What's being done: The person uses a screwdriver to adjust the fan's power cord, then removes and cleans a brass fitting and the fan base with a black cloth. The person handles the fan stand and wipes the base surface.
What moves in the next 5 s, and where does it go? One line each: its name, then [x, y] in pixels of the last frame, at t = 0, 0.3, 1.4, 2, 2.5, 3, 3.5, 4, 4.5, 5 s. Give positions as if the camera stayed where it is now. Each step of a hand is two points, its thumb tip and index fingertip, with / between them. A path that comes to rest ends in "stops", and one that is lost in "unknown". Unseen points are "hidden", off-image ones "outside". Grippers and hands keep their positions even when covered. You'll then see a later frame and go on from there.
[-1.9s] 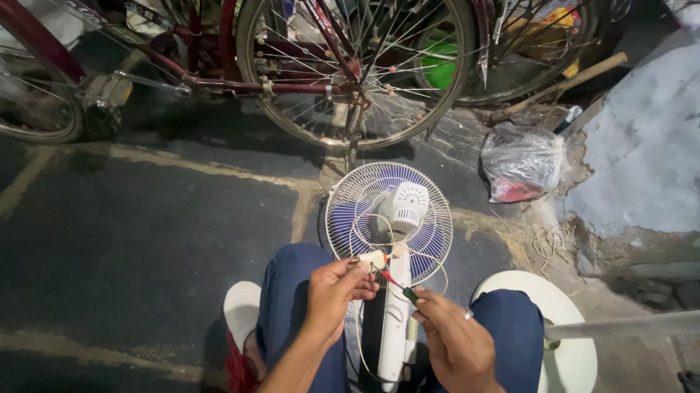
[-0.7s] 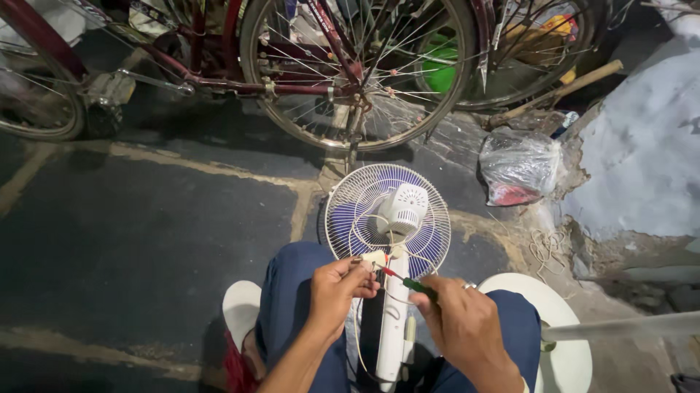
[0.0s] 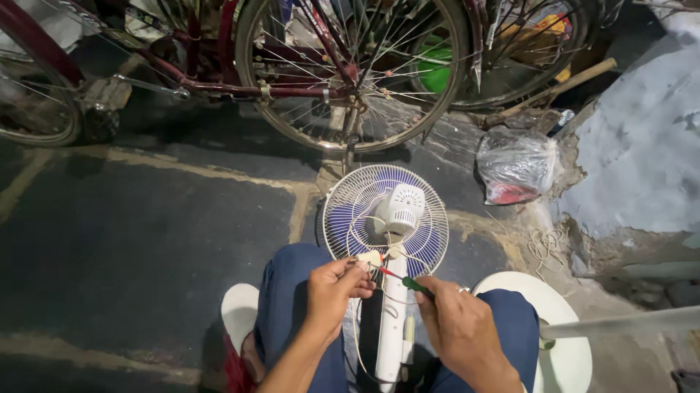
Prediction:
right hand: [418, 297]/[423, 281] [420, 301]/[423, 280] [418, 296]/[427, 281] [410, 290]/[420, 277] [409, 284]/[418, 274] [409, 293]/[419, 274] [409, 290]/[419, 276] [412, 289]/[420, 272] [413, 295]/[420, 275] [409, 285]/[420, 272]

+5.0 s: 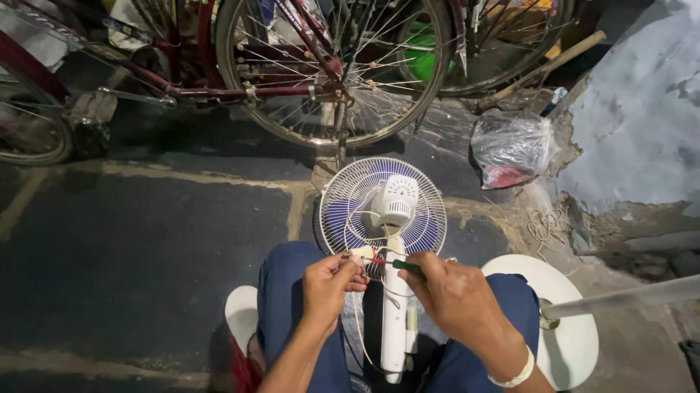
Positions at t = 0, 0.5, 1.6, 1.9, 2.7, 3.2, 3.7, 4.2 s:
green and red screwdriver: [395, 264] [396, 263] [412, 233] [382, 269] [377, 273] [392, 267] [390, 276] [387, 275]
right hand: [401, 276]/[412, 262] [403, 276]/[413, 262] [418, 252]/[409, 236] [374, 270]/[370, 269] [373, 271]/[369, 272] [403, 289]/[405, 272] [411, 302]/[404, 284] [408, 305]/[399, 281]

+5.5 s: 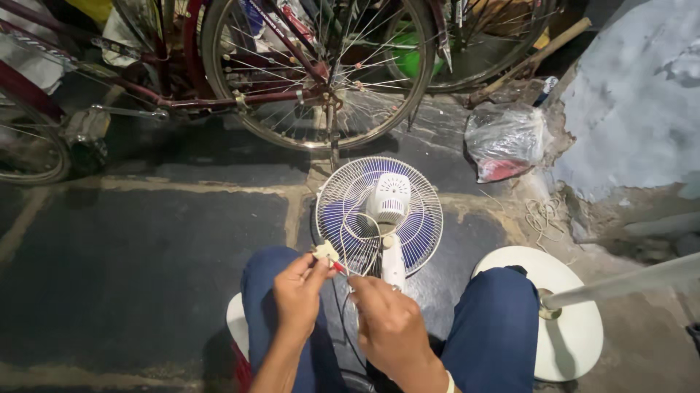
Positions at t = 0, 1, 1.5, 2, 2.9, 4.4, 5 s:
green and red screwdriver: [347, 274] [392, 262] hidden hidden [365, 276] [415, 281] [400, 280]
cream power plug with cord: [326, 253] [334, 249] [343, 250] [347, 253] [340, 251] [324, 241] [318, 262]
left hand: [325, 260]/[330, 251] [329, 253]/[339, 250] [337, 255]/[345, 250] [345, 262]/[349, 256] [343, 261]/[344, 257] [328, 252]/[327, 239] [321, 289]/[319, 268]
right hand: [364, 307]/[353, 280] [399, 277]/[398, 262] [362, 293]/[362, 285] [365, 295]/[364, 287] [380, 300]/[376, 280] [410, 286]/[409, 280] [394, 269]/[385, 271]

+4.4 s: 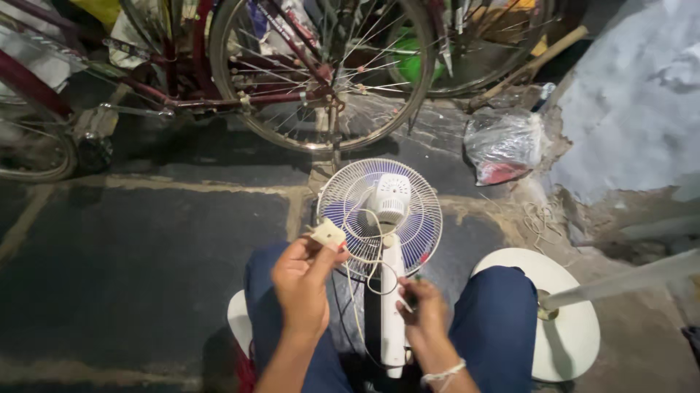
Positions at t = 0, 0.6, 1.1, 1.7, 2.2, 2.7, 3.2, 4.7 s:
green and red screwdriver: [416, 278] [401, 278] [510, 235] [615, 136] [550, 104] [443, 231] [409, 241] [351, 211]
cream power plug with cord: [329, 235] [325, 265] [248, 305] outside outside [328, 255] [310, 188] [335, 211]
left hand: [333, 245]/[332, 233] [327, 278]/[325, 258] [265, 287]/[234, 252] [364, 357]/[368, 301] [361, 307]/[375, 295] [315, 233]/[329, 220] [271, 188]/[277, 174] [326, 202]/[333, 208]
right hand: [411, 282]/[410, 277] [395, 267]/[386, 269] [496, 226]/[492, 229] [589, 130]/[582, 127] [523, 108]/[517, 96] [430, 223]/[424, 230] [404, 235]/[398, 232] [335, 213]/[331, 204]

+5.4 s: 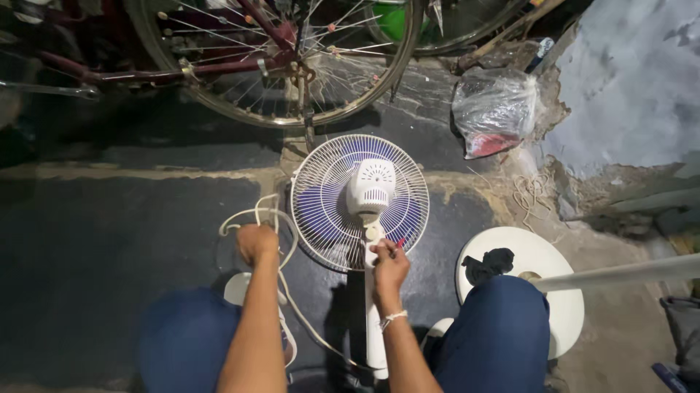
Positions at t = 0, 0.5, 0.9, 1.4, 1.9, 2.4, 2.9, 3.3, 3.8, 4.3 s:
green and red screwdriver: [396, 249] [422, 287] [404, 290] [393, 288] [396, 291] [392, 291] [377, 291] [391, 281] [487, 235] [667, 260]
cream power plug with cord: [262, 249] [278, 263] [287, 272] [309, 280] [314, 314] stops
left hand: [265, 226]/[266, 227] [286, 251]/[277, 253] [298, 256]/[281, 257] [317, 255]/[297, 252] [385, 280]/[370, 272] [378, 279]/[363, 266] [365, 276]/[355, 264] [363, 279]/[350, 266] [362, 275]/[339, 258] [388, 241]/[383, 235]
right hand: [380, 244]/[379, 240] [418, 285]/[419, 290] [389, 283]/[394, 303] [367, 296]/[394, 287] [378, 294]/[384, 289] [378, 292]/[381, 294] [361, 292]/[365, 294] [376, 276]/[381, 276] [471, 225]/[467, 224] [645, 246]/[631, 241]

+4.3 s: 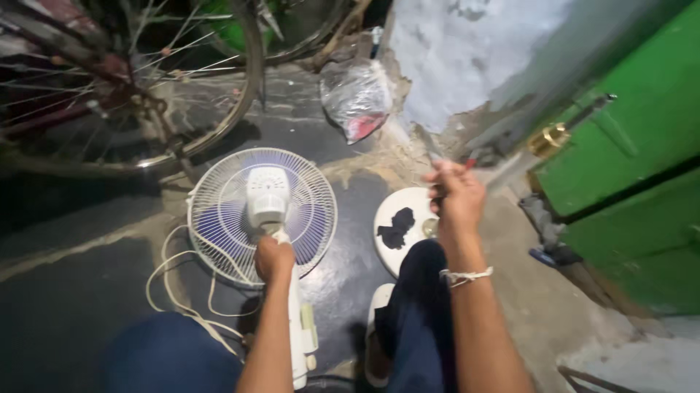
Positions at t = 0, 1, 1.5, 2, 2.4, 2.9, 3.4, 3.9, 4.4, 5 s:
green and red screwdriver: [464, 169] hidden hidden hidden hidden hidden [481, 151] [480, 152] [472, 152] hidden
fan stand with round base and brass collar: [437, 227] [433, 227] [430, 222] [398, 217] [392, 228] stops
left hand: [283, 245]/[277, 242] [332, 218]/[320, 203] [329, 209]/[316, 194] [301, 216]/[289, 201] [302, 218]/[289, 202] [328, 211]/[319, 198] [411, 174]/[404, 157] [471, 148]/[468, 113] [480, 139]/[474, 124] [490, 140]/[474, 132]
right hand: [448, 165]/[440, 165] [508, 149]/[528, 143] [503, 134]/[521, 129] [451, 130]/[470, 126] [443, 135]/[460, 129] [444, 149]/[459, 136] [452, 162]/[461, 145] [453, 168]/[458, 143] [446, 166]/[452, 149] [450, 168]/[455, 161]

